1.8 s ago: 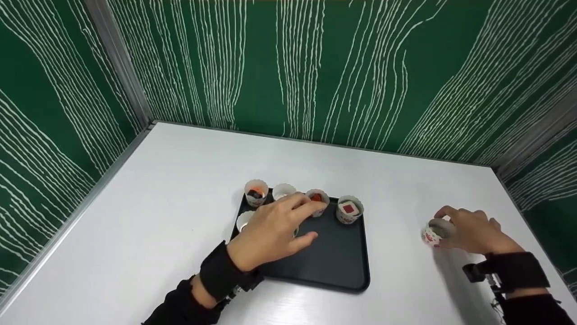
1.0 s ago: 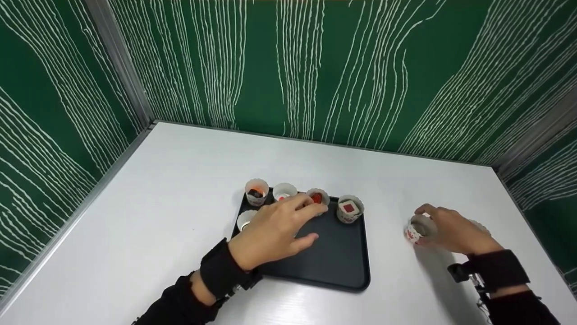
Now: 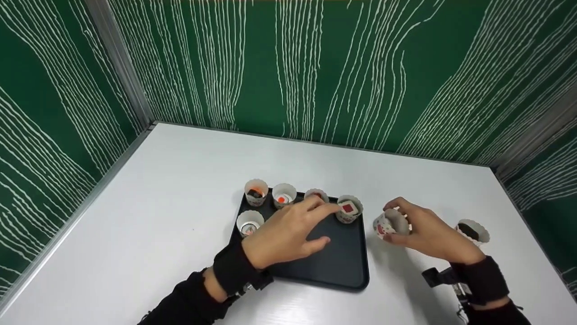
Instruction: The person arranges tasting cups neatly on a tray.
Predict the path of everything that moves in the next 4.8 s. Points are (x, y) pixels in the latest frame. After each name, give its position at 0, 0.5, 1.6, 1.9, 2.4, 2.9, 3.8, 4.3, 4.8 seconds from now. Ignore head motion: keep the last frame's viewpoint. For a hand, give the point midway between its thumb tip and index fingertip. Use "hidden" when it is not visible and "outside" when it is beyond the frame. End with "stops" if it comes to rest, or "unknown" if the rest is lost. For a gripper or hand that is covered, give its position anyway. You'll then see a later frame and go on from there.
patterned paper cup with white and yellow-green sushi: (389, 225) (366, 227) (340, 232) (334, 233) (328, 243) (324, 241) (323, 235) (323, 235) (317, 230)
left hand: (346, 222) (354, 228) (347, 228) (348, 230) (347, 242) (337, 242) (332, 233) (337, 234) (333, 214)
right hand: (396, 223) (371, 224) (355, 229) (358, 233) (357, 240) (365, 239) (365, 239) (365, 239) (383, 229)

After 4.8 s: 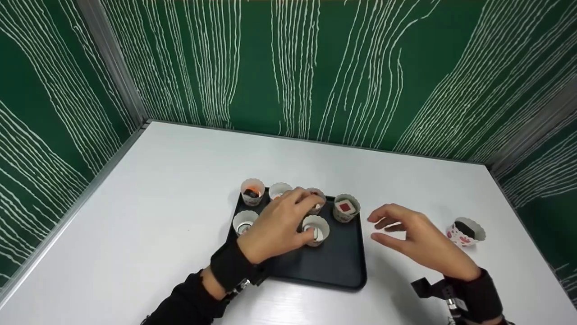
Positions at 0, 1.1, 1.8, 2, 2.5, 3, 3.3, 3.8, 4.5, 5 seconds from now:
patterned paper cup with dark seaweed sushi: (465, 232) (465, 232) (463, 230) (463, 229) (456, 229) (442, 222) (427, 219) (389, 222) (348, 233) (341, 238)
left hand: (331, 213) (331, 214) (331, 217) (330, 217) (330, 217) (330, 217) (331, 218) (335, 223) (343, 232) (344, 233)
right hand: (381, 228) (469, 214) (470, 220) (470, 223) (464, 224) (447, 217) (429, 215) (392, 218) (349, 230) (342, 235)

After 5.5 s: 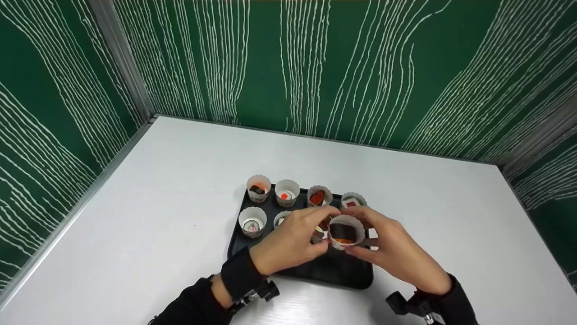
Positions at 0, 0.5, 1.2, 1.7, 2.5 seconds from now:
patterned paper cup with dark seaweed sushi: (345, 232) (336, 231) (343, 237) (362, 234) (360, 240)
left hand: (347, 226) (350, 227) (364, 237) (374, 236) (371, 243)
right hand: (354, 229) (357, 232) (372, 246) (400, 268) (407, 276)

